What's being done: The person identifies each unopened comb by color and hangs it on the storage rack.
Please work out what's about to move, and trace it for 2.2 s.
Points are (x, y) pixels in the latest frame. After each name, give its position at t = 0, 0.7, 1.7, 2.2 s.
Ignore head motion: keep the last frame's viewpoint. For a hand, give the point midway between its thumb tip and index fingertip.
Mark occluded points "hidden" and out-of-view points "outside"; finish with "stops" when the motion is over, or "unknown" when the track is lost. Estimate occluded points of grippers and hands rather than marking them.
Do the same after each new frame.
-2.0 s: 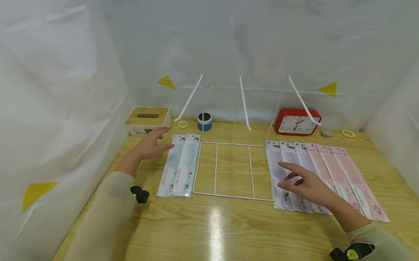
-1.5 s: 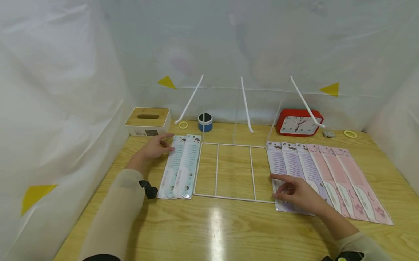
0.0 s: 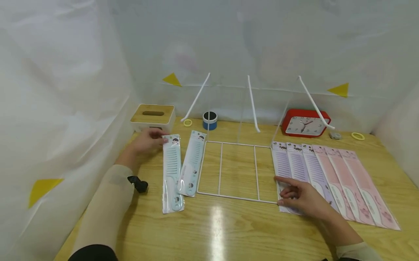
light blue packaged comb: (172, 173) (168, 177) (189, 160) (201, 132)
left hand: (170, 138) (166, 135) (179, 118) (192, 98)

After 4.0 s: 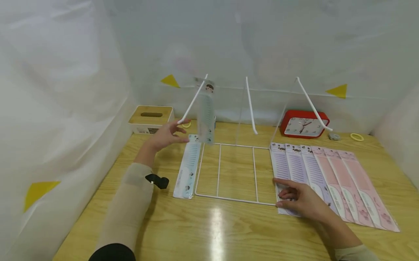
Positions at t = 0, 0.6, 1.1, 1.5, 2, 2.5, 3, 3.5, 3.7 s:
light blue packaged comb: (189, 166) (188, 167) (188, 173) (183, 186) (188, 183) (188, 166) (185, 162) (190, 146) (195, 136)
left hand: (191, 130) (194, 141) (194, 146) (189, 148) (187, 142) (176, 130) (172, 124) (185, 110) (190, 102)

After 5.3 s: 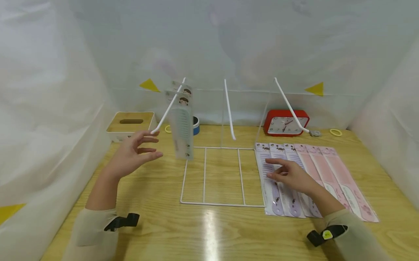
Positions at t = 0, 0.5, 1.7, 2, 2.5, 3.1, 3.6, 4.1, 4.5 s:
purple packaged comb: (268, 180) (269, 179) (270, 181) (276, 178) (280, 182) (251, 184) (238, 179) (228, 142) (225, 126)
left hand: (163, 145) (179, 180) (188, 193) stops
right hand: (268, 170) (266, 156) (273, 143) (280, 137) (291, 136) (268, 156) (247, 138) (239, 108) (235, 92)

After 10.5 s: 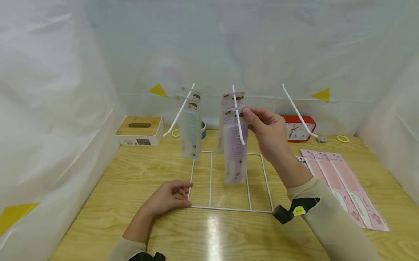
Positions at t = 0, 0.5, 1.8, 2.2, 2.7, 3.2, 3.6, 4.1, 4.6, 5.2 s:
purple packaged comb: (235, 146) (233, 136) (229, 131) (229, 131) (229, 131) (229, 131) (229, 131) (229, 131) (229, 131) hidden
purple packaged comb: (319, 191) (319, 191) (319, 191) (318, 196) (316, 200) (295, 193) (285, 189) (260, 182) (243, 174) (236, 148)
right hand: (247, 111) (245, 103) (299, 154) (298, 159) (294, 155) (295, 146) (289, 149) (263, 155) (248, 142) (243, 115)

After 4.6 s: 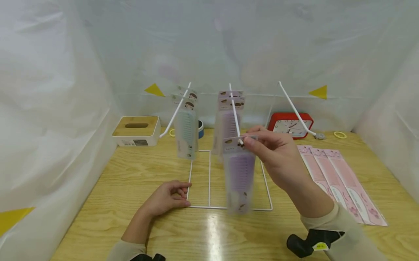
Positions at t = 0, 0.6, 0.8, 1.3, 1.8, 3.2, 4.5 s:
purple packaged comb: (240, 175) (233, 147) (230, 141) (226, 136) stops
right hand: (245, 141) (240, 113) (239, 110) (241, 114) (258, 134) (303, 153) (311, 135)

